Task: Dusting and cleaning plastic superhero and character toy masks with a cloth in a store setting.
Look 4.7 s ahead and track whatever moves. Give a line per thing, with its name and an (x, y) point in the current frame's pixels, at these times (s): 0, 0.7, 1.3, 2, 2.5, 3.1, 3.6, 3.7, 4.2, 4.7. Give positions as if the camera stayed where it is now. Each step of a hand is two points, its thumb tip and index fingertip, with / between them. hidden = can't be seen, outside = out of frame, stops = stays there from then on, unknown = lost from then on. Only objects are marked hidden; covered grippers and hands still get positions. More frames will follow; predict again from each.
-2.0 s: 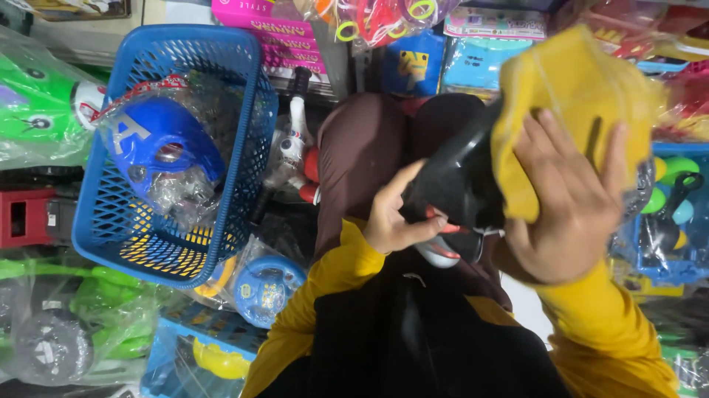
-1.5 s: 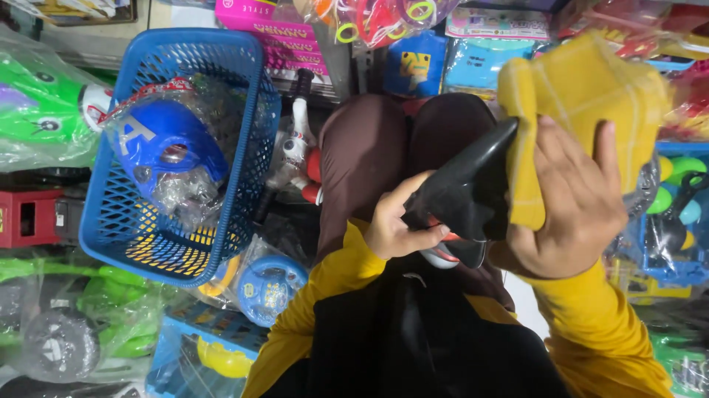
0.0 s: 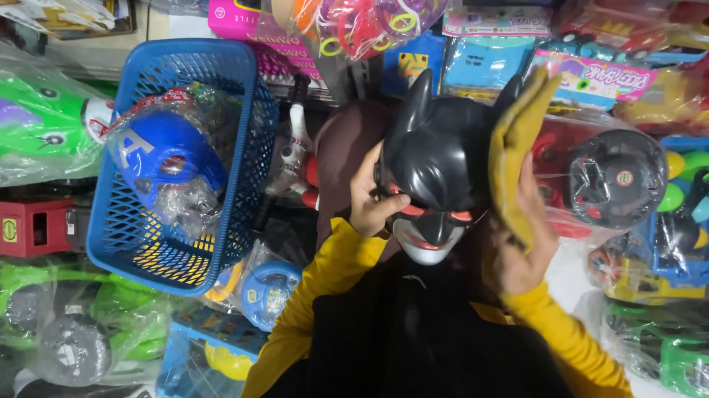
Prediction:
black Batman mask: (438, 168) (429, 162) (424, 197) (425, 166) (437, 170) (432, 158) (418, 151) (420, 155) (412, 154) (400, 126)
yellow checked cloth: (514, 153) (490, 125) (441, 99) (488, 157) (508, 114) (498, 147) (468, 165) (473, 181) (474, 162) (446, 181)
left hand: (406, 198)/(394, 139) (402, 190)/(387, 132) (421, 198)/(407, 141) (403, 179)/(386, 128) (398, 189)/(393, 129) (396, 174)/(385, 123) (392, 172)/(374, 118) (391, 174)/(373, 119) (394, 175)/(375, 121) (382, 173)/(370, 127)
right hand: (508, 222)/(509, 172) (491, 180)/(483, 122) (431, 202)/(394, 171) (485, 217)/(477, 181) (524, 137)/(513, 102) (498, 185)/(506, 144) (475, 211)/(466, 171) (478, 241)/(465, 201) (459, 225)/(452, 183) (432, 236)/(410, 220)

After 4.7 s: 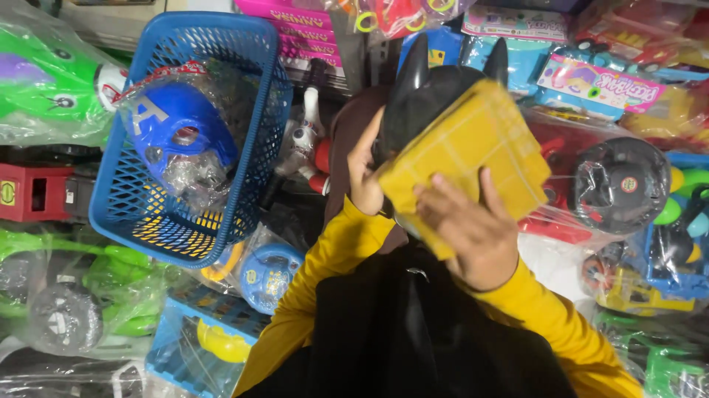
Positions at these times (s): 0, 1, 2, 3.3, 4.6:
black Batman mask: (421, 108) (426, 161) (443, 147) (444, 149) (441, 131)
yellow checked cloth: (468, 164) (469, 108) (490, 194) (512, 148) (471, 199)
left hand: (399, 155)/(390, 108) (397, 169)/(395, 120) (379, 146)/(385, 119) (381, 142)/(385, 118) (379, 140)/(382, 117)
right hand: (448, 218)/(428, 201) (462, 168)/(462, 114) (473, 255)/(471, 208) (510, 186)/(517, 143) (454, 257)/(435, 234)

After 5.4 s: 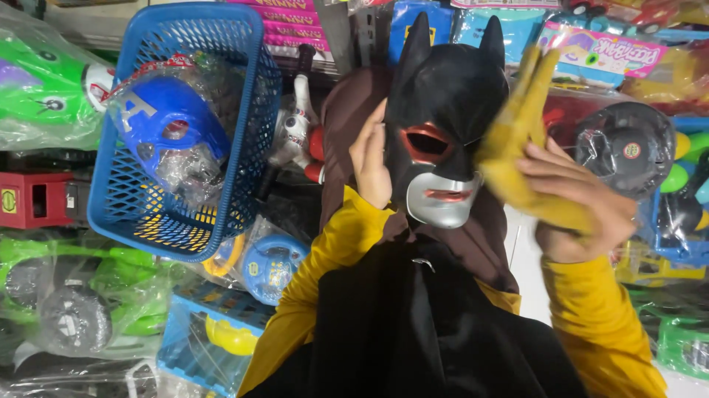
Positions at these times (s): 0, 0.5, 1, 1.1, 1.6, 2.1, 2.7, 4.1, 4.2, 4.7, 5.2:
black Batman mask: (445, 133) (439, 211) (433, 143) (418, 202) (465, 74) (428, 65) (450, 128) (443, 144) (445, 143) (441, 130) (440, 146)
yellow checked cloth: (521, 144) (461, 107) (463, 89) (447, 87) (454, 142) (457, 139) (553, 151) (529, 80) (527, 87) (482, 175) (507, 139)
left hand: (374, 126)/(387, 102) (341, 143)/(391, 107) (335, 132)/(388, 96) (337, 134)/(385, 97) (380, 115)/(402, 96) (391, 112)/(403, 98) (386, 109)/(395, 93) (385, 119)/(393, 103) (385, 119)/(394, 103) (379, 117)/(391, 102) (379, 131)/(384, 113)
right hand: (550, 197)/(539, 171) (449, 194)/(408, 174) (465, 146)/(467, 101) (420, 154)/(403, 113) (426, 222)/(403, 197) (432, 219)/(404, 186) (556, 215)/(527, 201) (533, 120)/(510, 118) (567, 118)/(536, 103) (455, 234)/(442, 219) (499, 196)/(498, 157)

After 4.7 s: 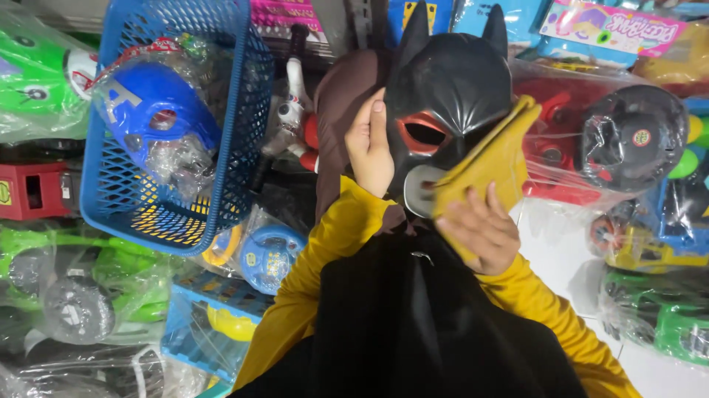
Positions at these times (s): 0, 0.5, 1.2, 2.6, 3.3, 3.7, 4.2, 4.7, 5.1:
black Batman mask: (445, 119) (443, 137) (427, 134) (430, 141) (441, 110) (435, 120) (423, 134) (420, 134) (413, 168)
yellow checked cloth: (487, 168) (515, 130) (477, 92) (472, 75) (434, 194) (424, 201) (487, 179) (481, 114) (451, 75)
left hand: (380, 106)/(392, 89) (380, 121)/(385, 101) (374, 128)/(379, 108) (366, 132)/(371, 111) (371, 112)/(389, 97) (367, 109)/(385, 96) (354, 111)/(371, 101) (369, 120)/(380, 104) (367, 125)/(380, 108)
right hand: (458, 230)/(445, 215) (505, 190)/(506, 149) (414, 157)/(450, 69) (482, 127)/(477, 93) (417, 226)/(395, 207) (403, 244)/(381, 235) (489, 220)/(470, 212) (475, 151)/(469, 101) (428, 141)/(384, 80)

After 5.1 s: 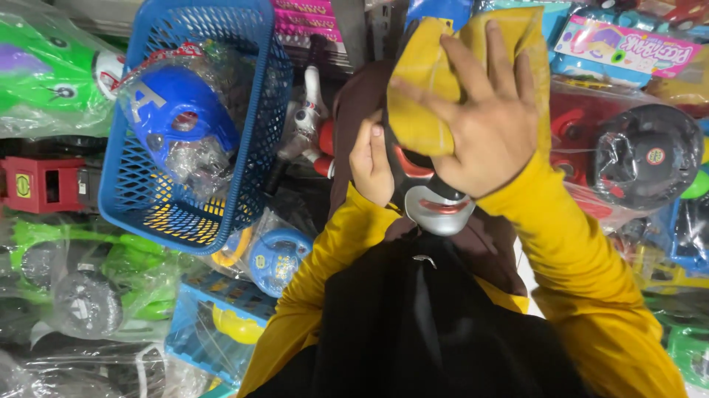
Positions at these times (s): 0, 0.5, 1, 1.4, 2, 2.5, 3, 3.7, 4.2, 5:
black Batman mask: (423, 171) (461, 88) (455, 129) (450, 142) (413, 132) (440, 144) (440, 146) (450, 122) (444, 141) (444, 147)
yellow checked cloth: (465, 80) (454, 167) (450, 203) (508, 164) (476, 138) (514, 130) (501, 56) (445, 193) (511, 144) (493, 65)
left hand: (379, 129)/(392, 112) (349, 125)/(401, 108) (389, 118)/(398, 101) (393, 112)/(398, 95) (390, 113)/(396, 97) (386, 114)/(393, 101) (391, 120)/(394, 100) (383, 115)/(395, 103) (387, 115)/(392, 98) (386, 122)/(390, 104)
right hand: (441, 144)/(399, 84) (404, 213)/(387, 181) (432, 241)/(410, 240) (483, 205)/(478, 181) (452, 221)/(431, 176) (475, 182)/(486, 129) (450, 91)/(433, 40) (416, 238)/(385, 221) (474, 191)/(482, 145) (484, 104)/(466, 71)

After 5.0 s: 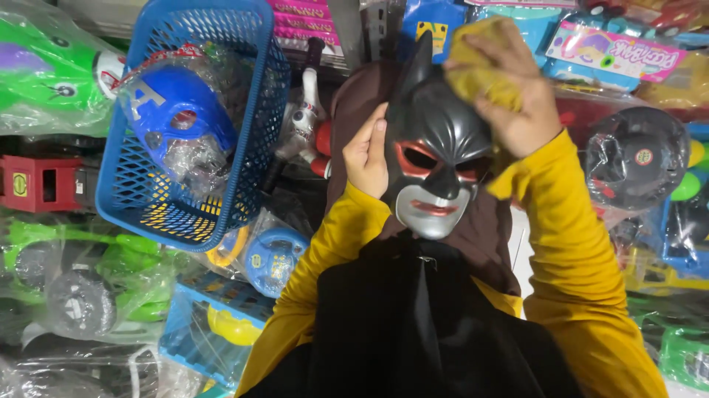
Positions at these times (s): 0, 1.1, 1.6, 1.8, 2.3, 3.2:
black Batman mask: (439, 148) (485, 117) (464, 125) (481, 149) (472, 132) (459, 137)
yellow checked cloth: (485, 69) (605, 105) (595, 89) (602, 78) (664, 100) (608, 99)
left hand: (382, 123)/(385, 106) (444, 182)/(407, 78) (417, 160)/(447, 117) (431, 161)/(443, 115) (417, 138)/(416, 86) (409, 143)/(410, 90)
right hand: (477, 106)/(460, 74) (641, 83)/(634, 35) (581, 87)/(634, 44) (556, 97)/(634, 57) (620, 116)/(690, 70) (583, 160)/(579, 138)

